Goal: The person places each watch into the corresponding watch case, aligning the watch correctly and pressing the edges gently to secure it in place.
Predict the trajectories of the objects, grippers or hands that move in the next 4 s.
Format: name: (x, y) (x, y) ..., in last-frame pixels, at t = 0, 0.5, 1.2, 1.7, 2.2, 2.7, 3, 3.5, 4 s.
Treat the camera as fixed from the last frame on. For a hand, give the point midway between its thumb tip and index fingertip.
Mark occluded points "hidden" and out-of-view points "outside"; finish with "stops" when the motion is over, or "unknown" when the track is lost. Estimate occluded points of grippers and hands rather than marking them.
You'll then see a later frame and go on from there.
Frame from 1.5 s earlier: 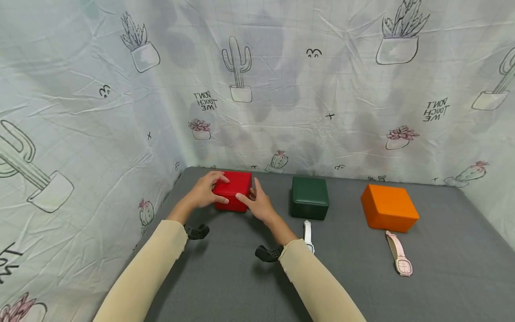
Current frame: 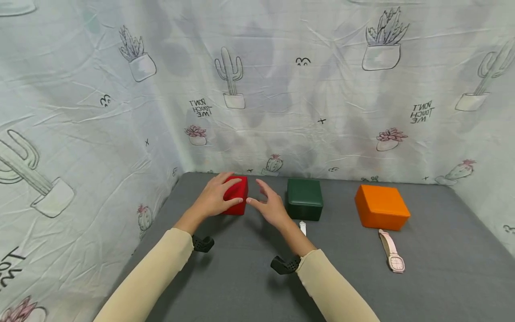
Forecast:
left hand: (238, 190) (256, 189) (276, 191) (288, 197) (295, 203) (296, 203) (296, 203) (300, 200) (301, 199)
right hand: (249, 189) (266, 185) (292, 189) (302, 193) (307, 200) (308, 201) (308, 201) (309, 197) (311, 197)

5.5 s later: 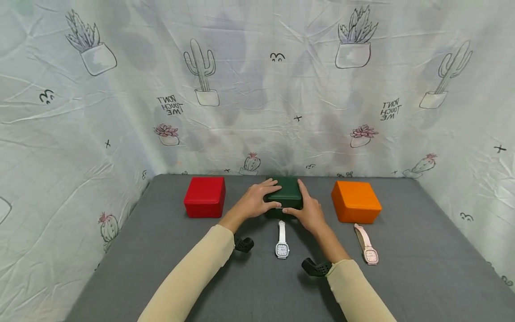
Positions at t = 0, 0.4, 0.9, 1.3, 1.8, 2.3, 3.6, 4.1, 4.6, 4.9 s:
left hand: (279, 197) (279, 194) (281, 187) (281, 175) (282, 179) (286, 187) (282, 203) (283, 199) (276, 206) (272, 207)
right hand: (289, 195) (290, 195) (291, 195) (290, 194) (291, 194) (291, 194) (290, 196) (291, 196) (290, 208) (284, 234)

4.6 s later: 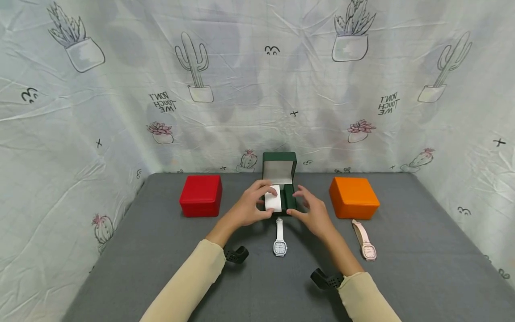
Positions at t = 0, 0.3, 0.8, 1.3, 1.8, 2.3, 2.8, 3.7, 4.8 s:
white wristwatch: (279, 242) (279, 242) (279, 241) (279, 237) (288, 223) (292, 219) (295, 215) (297, 211) (294, 207)
white watch cushion: (273, 199) (269, 199) (268, 202) (266, 202) (270, 203) (277, 208) (281, 210) stops
left hand: (273, 204) (269, 205) (266, 208) (264, 208) (269, 210) (276, 216) (280, 219) (283, 220) (280, 216)
right hand: (287, 205) (281, 232) (277, 247) (276, 247) (285, 230) (290, 220) (295, 213) (295, 199) (291, 209)

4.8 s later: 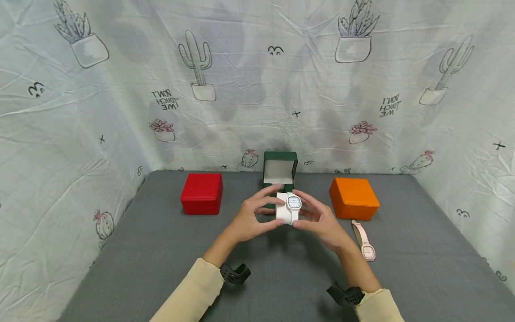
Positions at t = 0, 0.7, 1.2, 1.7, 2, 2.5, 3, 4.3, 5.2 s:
white wristwatch: (295, 207) (292, 205) (291, 206) (290, 209) (287, 208) (284, 197) (284, 191) (283, 194) (284, 196)
white watch cushion: (286, 208) (287, 209) (286, 210) (285, 212) (283, 210) (280, 200) (281, 194) (280, 199) (279, 200)
left hand: (281, 215) (284, 219) (281, 219) (283, 214) (281, 212) (279, 200) (280, 192) (281, 194) (278, 182)
right hand: (292, 208) (290, 208) (289, 209) (288, 210) (287, 209) (287, 201) (290, 197) stops

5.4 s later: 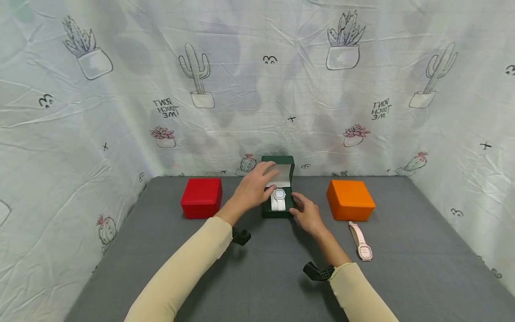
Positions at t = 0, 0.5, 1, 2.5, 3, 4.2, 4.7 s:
left hand: (275, 180) (279, 175) (277, 169) (274, 180) (275, 193) (276, 205) (277, 204)
right hand: (289, 202) (289, 202) (289, 201) (290, 200) (290, 200) (289, 203) (303, 197)

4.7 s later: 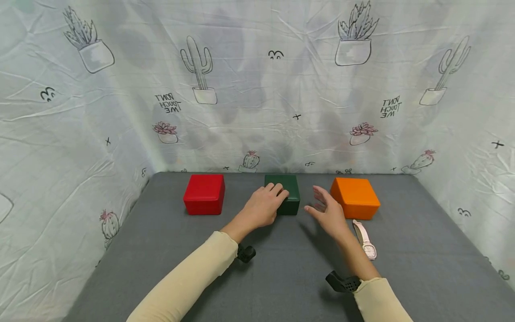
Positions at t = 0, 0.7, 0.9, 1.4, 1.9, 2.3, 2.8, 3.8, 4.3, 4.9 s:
left hand: (280, 203) (280, 206) (281, 206) (301, 205) (319, 203) (335, 204) (353, 205) (355, 203) (355, 201) (356, 195)
right hand: (307, 198) (346, 193) (357, 194) (365, 199) (369, 201) (370, 202) (369, 203) (369, 205) stops

